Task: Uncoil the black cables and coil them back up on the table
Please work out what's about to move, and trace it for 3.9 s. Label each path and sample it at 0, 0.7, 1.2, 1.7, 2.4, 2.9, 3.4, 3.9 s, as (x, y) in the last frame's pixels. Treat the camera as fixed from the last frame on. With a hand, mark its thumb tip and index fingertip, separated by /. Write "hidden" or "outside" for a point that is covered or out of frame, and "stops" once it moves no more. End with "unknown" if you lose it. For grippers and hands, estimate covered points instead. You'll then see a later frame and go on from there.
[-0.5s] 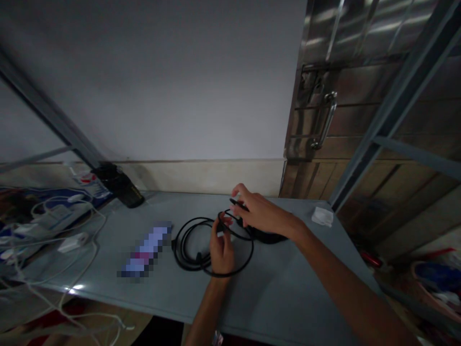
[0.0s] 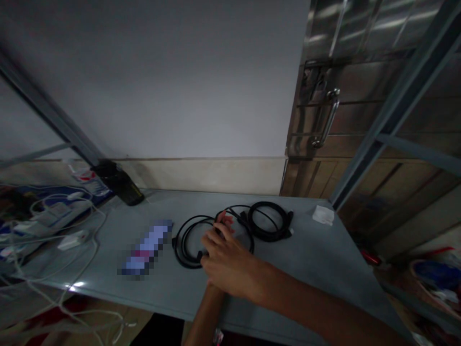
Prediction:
black HDMI cable: (243, 223) (265, 192) (284, 182) (278, 199) (250, 239) (249, 239) (244, 230) (242, 255)

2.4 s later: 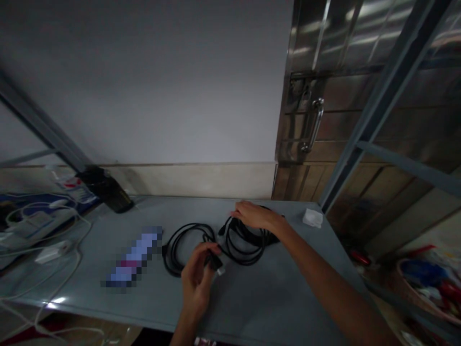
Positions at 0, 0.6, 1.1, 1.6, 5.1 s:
black HDMI cable: (241, 244) (238, 244) (234, 235) (232, 262) (181, 243)
black HDMI cable: (259, 229) (259, 229) (259, 229) (259, 229) (215, 204)
left hand: (214, 259)/(215, 249) (209, 266)/(209, 246) (203, 256)/(207, 241) (214, 235)/(206, 195) (174, 279)/(182, 262)
right hand: (230, 213)/(238, 216) (252, 214)/(245, 206) (230, 207)/(233, 207) (211, 238)/(220, 244) (224, 183)/(226, 199)

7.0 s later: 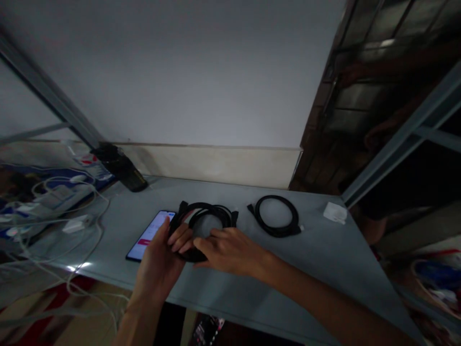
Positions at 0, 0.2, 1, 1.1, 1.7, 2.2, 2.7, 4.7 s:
black HDMI cable: (277, 215) (277, 215) (277, 215) (277, 215) (277, 215) (274, 214) (269, 211) (302, 185)
left hand: (177, 221)/(179, 217) (180, 217)/(185, 213) (191, 230)/(187, 213) (191, 229)/(186, 213) (169, 225)/(169, 217) (172, 224)/(172, 219) (177, 226)/(174, 222) (161, 210)/(166, 195)
right hand: (195, 265)/(199, 246) (206, 248)/(209, 244) (207, 262)/(209, 246) (209, 258)/(210, 247) (269, 191)/(276, 191) (269, 238)/(269, 230) (258, 212)/(258, 211) unknown

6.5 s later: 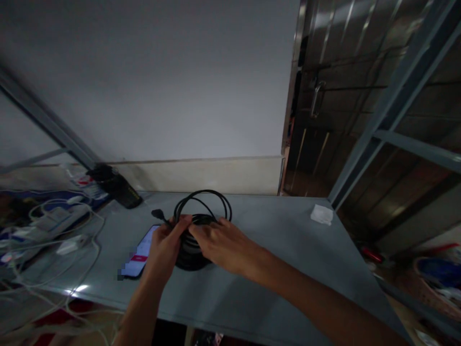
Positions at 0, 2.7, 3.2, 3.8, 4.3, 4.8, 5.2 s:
black HDMI cable: (194, 247) (194, 247) (194, 247) (194, 247) (245, 243) (259, 215) (254, 217)
black HDMI cable: (194, 245) (194, 245) (194, 245) (194, 245) (244, 241) (260, 214) (255, 215)
black HDMI cable: (202, 213) (241, 242) (241, 242) (241, 242) (244, 239) (259, 212) (254, 214)
black HDMI cable: (194, 250) (194, 250) (194, 250) (194, 250) (245, 245) (260, 217) (255, 218)
right hand: (201, 242)/(192, 232) (270, 213)/(272, 225) (274, 210)/(275, 222) (268, 215)/(271, 226) (230, 291)/(236, 252) (249, 242)/(255, 227) (256, 223)/(264, 214)

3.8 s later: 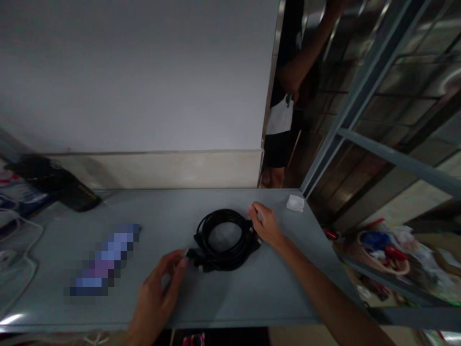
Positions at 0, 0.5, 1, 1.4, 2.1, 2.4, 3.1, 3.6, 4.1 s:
black HDMI cable: (225, 240) (228, 236) (241, 208) (236, 210) (236, 210) (236, 210) (236, 210) (241, 209) (252, 203)
black HDMI cable: (224, 239) (227, 235) (241, 207) (237, 209) (237, 209) (237, 209) (237, 209) (241, 208) (253, 202)
black HDMI cable: (223, 237) (226, 233) (240, 205) (236, 207) (236, 207) (236, 207) (236, 207) (240, 206) (251, 200)
black HDMI cable: (225, 242) (228, 238) (242, 210) (237, 211) (237, 211) (237, 211) (237, 211) (241, 211) (253, 204)
left hand: (184, 267)/(185, 257) (201, 230)/(200, 230) (186, 202)/(186, 205) (185, 203)/(186, 204) (165, 203)/(170, 201) (168, 203)/(172, 202) (172, 203)/(176, 202) stops
right hand: (249, 208)/(251, 218) (213, 286)/(218, 247) (231, 235)/(236, 221) (237, 216)/(245, 207) (269, 199)/(274, 193) (264, 201)/(269, 196) (237, 222)/(245, 208) (237, 228)/(240, 217) (247, 215)/(251, 212)

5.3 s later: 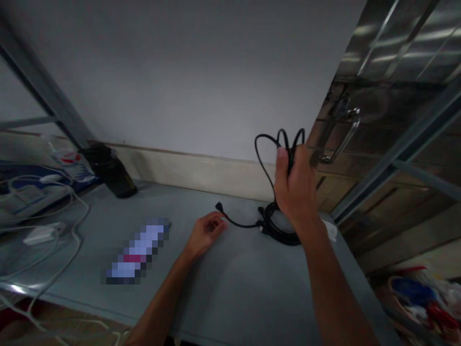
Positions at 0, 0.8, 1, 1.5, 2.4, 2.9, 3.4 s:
black HDMI cable: (275, 165) (214, 218) (220, 208) (252, 191) (218, 203) (211, 209) (213, 220)
left hand: (227, 222)/(226, 217) (202, 212)/(204, 208) (190, 208)/(195, 206) (185, 209)/(186, 207) (190, 204)/(198, 204) (205, 204)/(205, 207) (193, 203)/(192, 203)
right hand: (279, 150)/(278, 159) (228, 204)/(229, 211) (263, 166)/(258, 178) (419, 138)/(376, 154) (253, 173)/(250, 181) (207, 229)/(206, 224) (208, 237)/(201, 231)

